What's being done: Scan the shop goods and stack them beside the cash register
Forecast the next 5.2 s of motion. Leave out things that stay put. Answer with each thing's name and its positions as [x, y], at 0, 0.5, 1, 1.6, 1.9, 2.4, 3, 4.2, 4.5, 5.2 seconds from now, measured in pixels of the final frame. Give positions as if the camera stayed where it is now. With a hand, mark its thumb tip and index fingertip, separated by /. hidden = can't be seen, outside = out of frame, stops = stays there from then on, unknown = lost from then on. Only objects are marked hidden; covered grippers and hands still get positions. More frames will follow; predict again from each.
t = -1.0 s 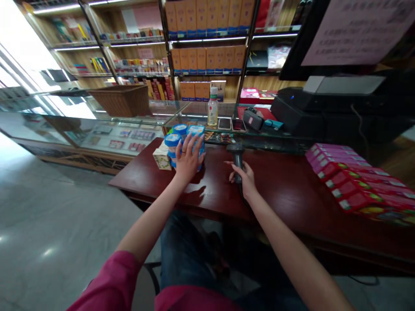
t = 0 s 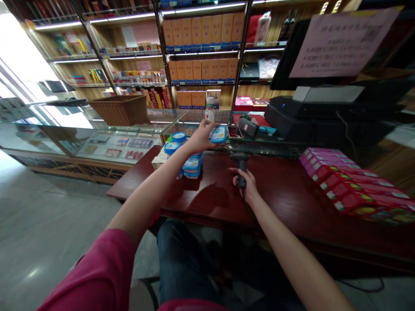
black handheld barcode scanner: [241, 165] [256, 167] [254, 167] [251, 169] [252, 169] [279, 167] [346, 179] [340, 178] [327, 175] [238, 164]
square tub with light blue lid: [219, 135] [230, 154] [222, 154] [223, 158] [225, 158] [230, 162] [258, 182] [299, 156] [296, 156] [296, 156]
left hand: [217, 147]/[219, 127] [226, 152]/[228, 154] [218, 149]/[225, 149] [216, 152]/[225, 151] [218, 151]/[224, 150] [237, 166]/[229, 156] [257, 186]/[261, 176] [290, 164]/[303, 151] [278, 175]/[296, 165] [201, 171]/[197, 160]
right hand: [238, 169]/[238, 170] [259, 173]/[253, 171] [257, 174]/[248, 170] [252, 176]/[245, 171] [254, 176]/[246, 170] [278, 170]/[274, 169] [324, 184]/[346, 183] [321, 184]/[341, 181] [312, 184]/[330, 178] [243, 165]/[235, 166]

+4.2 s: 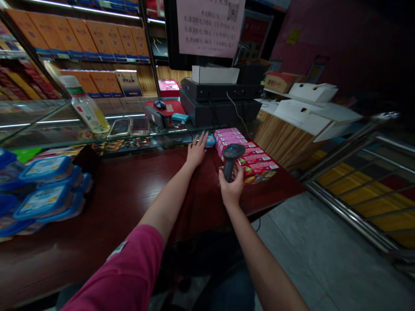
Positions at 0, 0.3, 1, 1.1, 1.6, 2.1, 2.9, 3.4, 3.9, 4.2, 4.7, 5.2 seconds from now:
black handheld barcode scanner: [231, 159] [222, 159] [128, 177] [129, 179] [157, 173] [156, 175] [152, 175] [162, 171] [206, 159] [226, 150] [229, 150] [229, 151]
square tub with light blue lid: [44, 203] [44, 203] [51, 200] [45, 204] [86, 190] [129, 168] [131, 166] [126, 167] [153, 171] [165, 165] [205, 137] [211, 136]
left hand: [204, 151]/[210, 136] [190, 169]/[201, 155] [61, 212]/[46, 196] [57, 214]/[54, 199] [73, 205]/[70, 194] [116, 168]/[122, 160] [117, 165]/[120, 158] [119, 167]/[117, 166] [151, 183]/[151, 168] [165, 173]/[164, 162] [203, 144]/[204, 136] [209, 140]/[212, 134]
right hand: [219, 169]/[233, 161] [213, 173]/[225, 161] [130, 180]/[128, 180] [129, 186]/[128, 182] [160, 185]/[154, 181] [163, 182]/[152, 181] [156, 185]/[150, 183] [166, 179]/[162, 179] [201, 169]/[206, 167] [213, 162]/[223, 154] stops

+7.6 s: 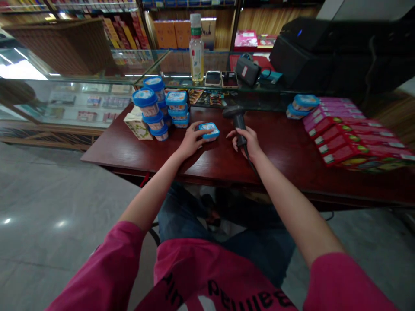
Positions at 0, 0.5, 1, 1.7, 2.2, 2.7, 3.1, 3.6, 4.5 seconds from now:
black handheld barcode scanner: [237, 121] [250, 114] [244, 116] [287, 118] [330, 120] [336, 122] [334, 122] [301, 122] [232, 121]
square tub with light blue lid: [208, 131] [213, 105] [217, 110] [229, 118] [260, 129] [319, 85] [317, 90] stops
left hand: [207, 138]/[211, 130] [208, 105]/[212, 106] [213, 106]/[215, 107] [229, 124]/[227, 116] [252, 134]/[261, 127] [312, 92]/[319, 84] [319, 94]/[315, 92] [230, 120]/[235, 107] [184, 106]/[180, 99]
right hand: [236, 127]/[237, 129] [251, 122]/[245, 125] [246, 124]/[240, 128] [281, 125]/[279, 128] [314, 129]/[319, 127] [320, 129]/[327, 125] [320, 129]/[325, 125] [295, 131]/[288, 124] [236, 128]/[225, 125]

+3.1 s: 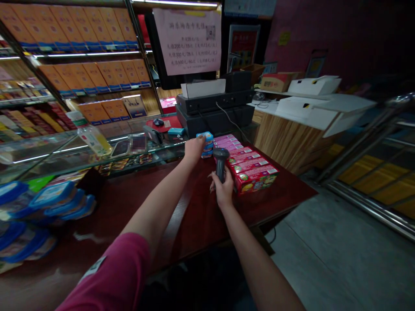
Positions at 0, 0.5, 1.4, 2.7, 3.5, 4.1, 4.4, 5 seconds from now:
black handheld barcode scanner: [220, 162] [191, 174] [133, 196] [129, 198] [161, 182] [229, 162] stops
square tub with light blue lid: [53, 195] [53, 195] [55, 196] [113, 192] [127, 197] [175, 183] [203, 163] [210, 159]
left hand: [206, 142]/[205, 139] [136, 191]/[137, 178] [72, 199]/[63, 193] [105, 195]/[105, 186] [131, 200]/[129, 193] [171, 192]/[177, 183] [199, 171]/[205, 164] [207, 170]/[208, 156]
right hand: [212, 172]/[219, 164] [188, 185]/[187, 177] [136, 203]/[130, 201] [130, 211]/[130, 203] [160, 191]/[161, 189] [216, 174]/[229, 165] stops

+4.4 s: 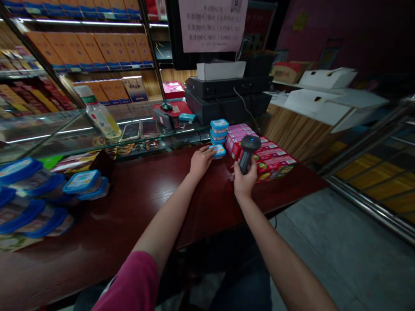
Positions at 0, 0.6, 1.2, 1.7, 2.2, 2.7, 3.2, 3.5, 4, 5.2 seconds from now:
black handheld barcode scanner: [248, 151] [247, 153] [171, 171] [150, 178] [153, 170] [149, 174] [154, 171] [173, 161] [224, 153] [245, 150]
square tub with light blue lid: [82, 182] [82, 182] [82, 182] [85, 179] [115, 172] [121, 174] [125, 175] [144, 182] [171, 182] [226, 140]
left hand: [212, 159]/[219, 152] [221, 159]/[222, 144] [115, 183]/[104, 165] [93, 183]/[96, 173] [100, 176]/[104, 167] [110, 176]/[114, 167] [120, 177]/[122, 170] [150, 188]/[148, 181] [165, 192]/[173, 181] [218, 155]/[223, 142]
right hand: [235, 163]/[248, 154] [234, 163]/[247, 154] [165, 184]/[173, 180] [152, 184]/[152, 182] [157, 180]/[154, 180] [154, 184]/[151, 186] [159, 180]/[156, 186] [176, 169]/[174, 169] [216, 168]/[224, 156] [232, 161]/[240, 152]

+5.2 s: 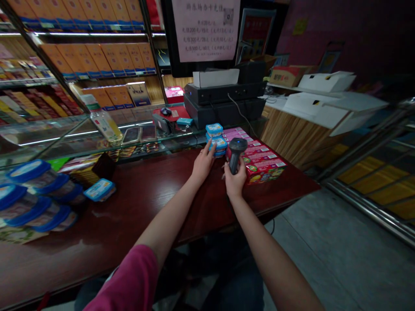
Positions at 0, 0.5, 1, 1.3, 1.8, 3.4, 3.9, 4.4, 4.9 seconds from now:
black handheld barcode scanner: [236, 153] [179, 171] [153, 174] [152, 175] [149, 177] [169, 168] [242, 157] [235, 157] [228, 156]
square tub with light blue lid: [100, 190] [100, 190] [127, 181] [125, 180] [120, 177] [118, 180] [194, 143] [219, 136] [216, 137]
left hand: [212, 158]/[217, 145] [125, 187]/[116, 168] [127, 188]/[129, 175] [126, 184]/[127, 174] [109, 176]/[116, 174] [111, 179]/[118, 175] [196, 142]/[194, 138] [219, 144]/[223, 135] [200, 161]/[203, 140]
right hand: [223, 163]/[232, 155] [177, 184]/[182, 176] [152, 182]/[156, 182] [153, 183]/[155, 184] [152, 186]/[152, 188] [169, 177]/[169, 176] [229, 166]/[242, 160] unknown

